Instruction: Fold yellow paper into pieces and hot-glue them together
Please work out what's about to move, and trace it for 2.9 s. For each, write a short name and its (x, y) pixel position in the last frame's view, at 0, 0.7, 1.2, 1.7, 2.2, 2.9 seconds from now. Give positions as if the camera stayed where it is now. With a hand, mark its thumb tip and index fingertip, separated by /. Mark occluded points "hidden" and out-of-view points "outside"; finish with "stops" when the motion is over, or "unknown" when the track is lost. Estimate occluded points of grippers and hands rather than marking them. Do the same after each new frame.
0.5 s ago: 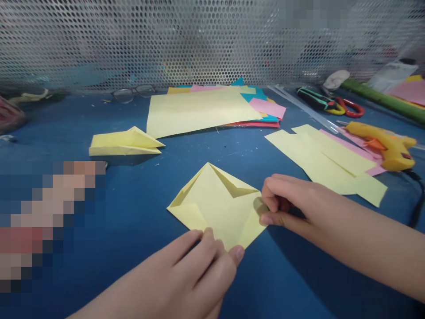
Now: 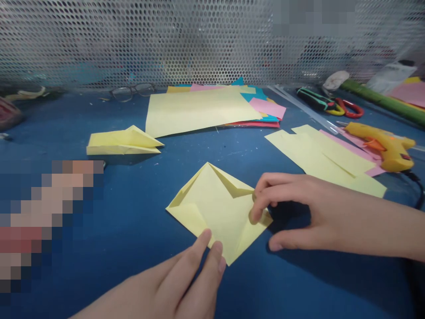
left hand: (187, 284)/(219, 268) (209, 281)/(229, 271) (215, 278)/(228, 262) (207, 255)/(231, 238) (180, 244)/(211, 208) (159, 232)/(195, 200)
right hand: (263, 237)/(258, 228) (236, 223)/(247, 210) (239, 202)/(237, 201) (239, 218)/(234, 208) (235, 235)/(235, 207) (260, 223)/(233, 212)

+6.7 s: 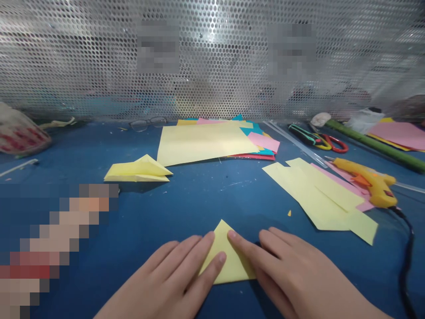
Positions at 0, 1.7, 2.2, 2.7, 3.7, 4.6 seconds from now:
right hand: (266, 253)/(231, 233) (262, 265)/(237, 226) (281, 257)/(244, 228) (252, 265)/(232, 230) (246, 244)/(236, 243) (252, 242)/(231, 252)

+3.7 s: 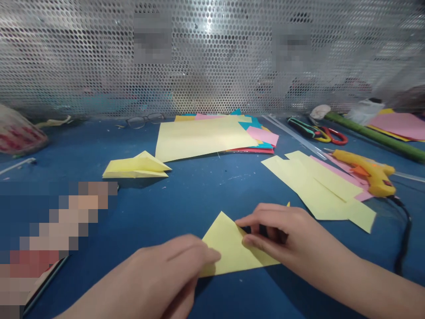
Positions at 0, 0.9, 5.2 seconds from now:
left hand: (180, 270)/(220, 266) (207, 237)/(208, 250) unknown
right hand: (245, 236)/(235, 234) (250, 233)/(231, 243) (270, 210)/(274, 225)

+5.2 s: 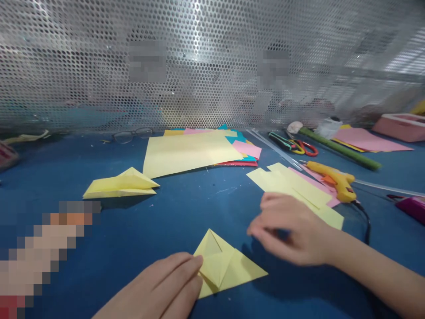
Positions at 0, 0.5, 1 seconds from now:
yellow hot glue gun: (336, 180) (334, 178) (350, 148)
right hand: (253, 224)/(258, 238) (334, 150)/(334, 149) (324, 151)/(325, 147)

